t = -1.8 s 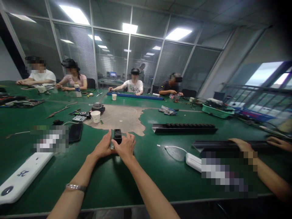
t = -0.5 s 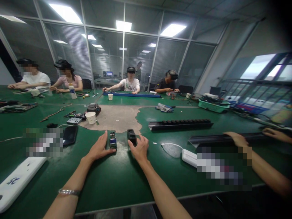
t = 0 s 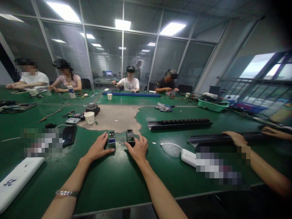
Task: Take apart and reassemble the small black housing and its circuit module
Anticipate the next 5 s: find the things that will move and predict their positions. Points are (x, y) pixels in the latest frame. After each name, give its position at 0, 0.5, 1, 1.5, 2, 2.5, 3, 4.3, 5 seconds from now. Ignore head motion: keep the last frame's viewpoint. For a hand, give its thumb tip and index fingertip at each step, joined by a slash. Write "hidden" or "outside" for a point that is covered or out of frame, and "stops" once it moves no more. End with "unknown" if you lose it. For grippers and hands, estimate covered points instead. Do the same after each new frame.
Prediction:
small black housing: (130, 137) (124, 133) (112, 135) (111, 139) (114, 133) (130, 137) (130, 138) (110, 136) (110, 138)
left hand: (113, 149)/(109, 134) (112, 148)/(108, 133) (112, 149)/(106, 130) (109, 149)/(104, 130) (112, 150)/(106, 131) (112, 150)/(108, 133) (113, 149)/(108, 133) (111, 149)/(103, 129) (108, 149)/(104, 130)
right hand: (127, 142)/(133, 140) (122, 138)/(127, 137) (108, 138)/(115, 138) (107, 145)/(115, 142) (112, 137)/(117, 135) (127, 141)/(132, 139) (127, 144)/(133, 141) (106, 141)/(114, 139) (107, 144)/(114, 142)

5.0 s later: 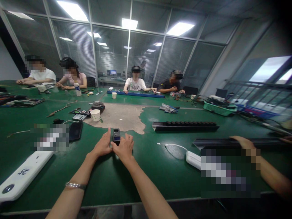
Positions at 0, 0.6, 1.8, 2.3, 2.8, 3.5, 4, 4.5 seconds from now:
small black housing: (116, 136) (135, 133) (126, 130) (117, 134) (116, 136) (134, 134) (135, 137) (133, 136)
right hand: (113, 142)/(119, 140) (132, 137)/(137, 136) (124, 135)/(129, 134) (113, 138)/(119, 137) (112, 142)/(120, 139) (132, 137)/(137, 135) (132, 142)/(140, 138) (130, 139)/(134, 138)

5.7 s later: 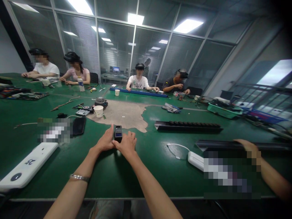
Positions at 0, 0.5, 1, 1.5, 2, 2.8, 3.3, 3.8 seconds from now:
small black housing: (118, 133) (120, 126) (139, 133) (138, 135) (129, 129) (118, 131) stops
right hand: (114, 139)/(122, 137) (119, 130)/(124, 129) (137, 137)/(141, 136) (134, 141)/(141, 138) (127, 134)/(132, 133) (114, 135)/(120, 135) (113, 138)/(120, 135) (114, 139)/(120, 136)

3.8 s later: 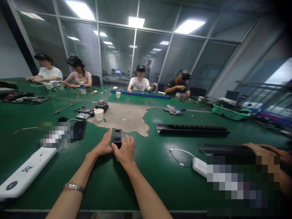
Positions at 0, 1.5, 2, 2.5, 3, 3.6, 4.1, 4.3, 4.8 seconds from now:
small black housing: (118, 137) (140, 137) (140, 138) (133, 134) (119, 133) (117, 137) (119, 133) (130, 129) (139, 138)
right hand: (114, 144)/(120, 140) (139, 141)/(142, 140) (136, 144)/(144, 140) (131, 139)/(135, 137) (116, 138)/(121, 137) (113, 144)/(121, 141) (115, 138)/(121, 137) (127, 134)/(132, 133) (136, 143)/(140, 142)

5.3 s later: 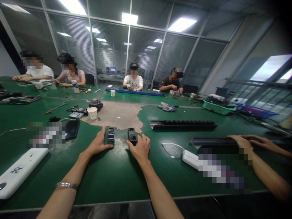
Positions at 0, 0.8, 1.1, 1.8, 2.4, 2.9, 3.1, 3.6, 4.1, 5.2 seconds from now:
small black housing: (132, 136) (113, 131) (111, 131) (111, 135) (131, 129) (131, 135) (132, 135) (132, 135) (131, 133) (110, 134)
right hand: (129, 141)/(137, 137) (111, 134)/(116, 134) (107, 135)/(113, 135) (107, 140)/(113, 139) (127, 133)/(133, 131) (128, 140)/(134, 138) (128, 141)/(136, 136) (129, 140)/(136, 135) (128, 137)/(133, 135) (106, 138)/(113, 137)

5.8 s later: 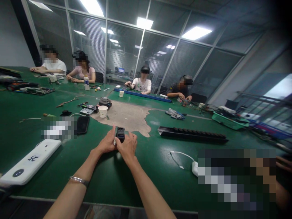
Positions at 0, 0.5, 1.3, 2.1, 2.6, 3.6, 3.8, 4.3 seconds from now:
small black housing: (120, 134) (141, 133) (142, 139) (141, 138) (124, 130) (120, 134) (120, 133) (141, 131)
right hand: (117, 137)/(122, 137) (140, 134)/(143, 134) (138, 144)/(146, 140) (139, 141)/(143, 141) (122, 134)/(127, 134) (116, 140)/(124, 138) (117, 139)/(122, 138) (139, 134)/(143, 133)

